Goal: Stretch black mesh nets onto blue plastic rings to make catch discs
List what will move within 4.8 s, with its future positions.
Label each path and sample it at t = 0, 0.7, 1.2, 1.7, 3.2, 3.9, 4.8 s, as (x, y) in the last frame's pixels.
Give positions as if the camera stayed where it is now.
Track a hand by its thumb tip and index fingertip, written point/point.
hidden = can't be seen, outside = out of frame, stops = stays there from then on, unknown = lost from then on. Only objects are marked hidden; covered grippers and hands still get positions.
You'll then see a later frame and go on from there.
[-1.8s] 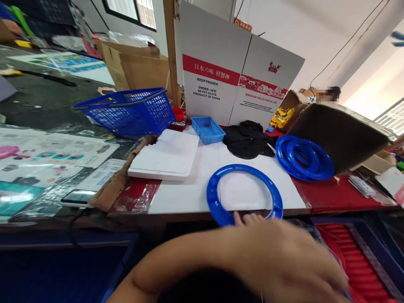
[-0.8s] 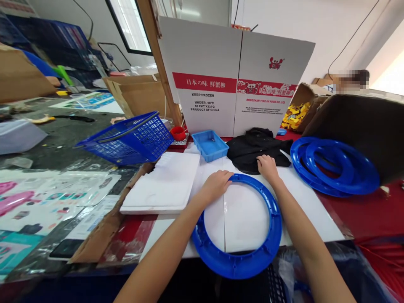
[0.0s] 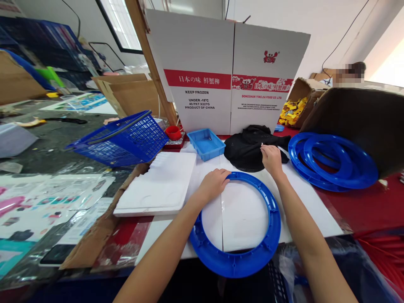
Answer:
blue plastic ring: (235, 223) (242, 202) (246, 203) (246, 203) (241, 212) (241, 206) (241, 207)
black mesh net with white logo: (250, 153) (268, 155) (262, 206) (251, 194) (243, 205) stops
left hand: (229, 179)/(232, 174) (223, 177)/(222, 166) (252, 177)/(245, 167) (248, 179)/(243, 184) (252, 227)/(256, 198) (250, 228)/(255, 196) (249, 228)/(255, 198)
right hand: (262, 150)/(258, 150) (290, 146)/(286, 147) (251, 165)/(249, 167) (250, 168)/(250, 170) (249, 175)/(246, 167) (254, 176)/(249, 168) (262, 174)/(261, 165)

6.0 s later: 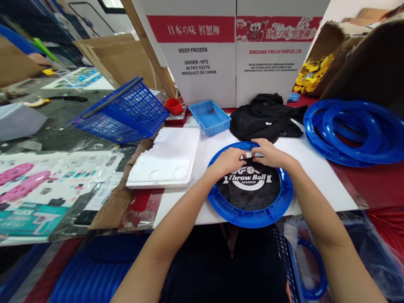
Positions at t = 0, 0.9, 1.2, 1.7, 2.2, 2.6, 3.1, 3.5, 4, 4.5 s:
left hand: (247, 161)/(246, 160) (247, 149)/(253, 149) (247, 149)/(252, 148) (245, 151)/(252, 147) (245, 152)/(252, 147) (245, 151)/(249, 147) (243, 197)/(246, 200) (245, 201)/(247, 200) (247, 202)/(246, 198) (241, 218)/(244, 222)
right hand: (254, 159)/(252, 158) (258, 146)/(256, 148) (257, 146)/(256, 147) (256, 145)/(255, 144) (257, 146)/(255, 145) (258, 147)/(255, 147) (256, 191)/(249, 183) (253, 200)/(247, 201) (250, 196)/(245, 196) (252, 216)/(245, 219)

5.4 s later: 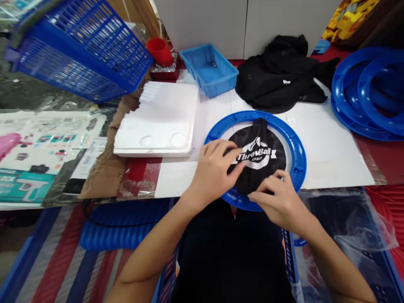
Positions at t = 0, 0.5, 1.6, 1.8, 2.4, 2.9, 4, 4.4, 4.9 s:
blue plastic ring: (254, 160) (260, 192) (259, 191) (259, 191) (259, 192) (257, 183) (262, 179) stops
black mesh net with white logo: (255, 157) (258, 176) (257, 169) (257, 169) (256, 169) (255, 165) (260, 175) (262, 173) (262, 170)
left hand: (245, 166)/(245, 155) (251, 161)/(248, 156) (250, 135)/(251, 137) (249, 137)/(252, 137) (249, 137)/(253, 137) (245, 135)/(246, 133) (264, 139)/(263, 134) (268, 136)/(265, 134) (261, 125)/(262, 128)
right hand: (258, 196)/(250, 200) (259, 154)/(255, 151) (257, 133)/(256, 136) (257, 134)/(257, 137) (258, 134)/(258, 137) (265, 124)/(263, 125) (267, 138)/(262, 138) (270, 130)/(269, 133) (268, 125)/(266, 124)

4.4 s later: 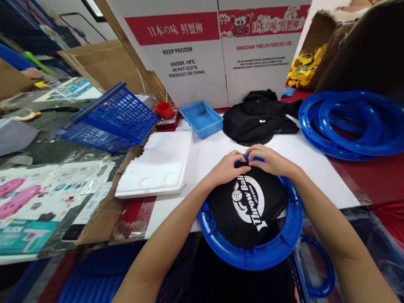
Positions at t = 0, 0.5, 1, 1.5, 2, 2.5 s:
blue plastic ring: (250, 211) (250, 210) (249, 210) (250, 208) (250, 197) (254, 199)
black mesh net with white logo: (248, 204) (248, 201) (248, 201) (248, 199) (249, 188) (253, 191)
left hand: (250, 168)/(248, 166) (243, 159)/(245, 161) (242, 158)/(244, 160) (240, 158)/(243, 161) (238, 162)/(235, 161) (239, 174)/(233, 170)
right hand: (250, 163)/(250, 165) (248, 159)/(247, 158) (248, 157)/(247, 157) (247, 157)/(247, 158) (260, 153)/(256, 154) (253, 165)/(249, 162)

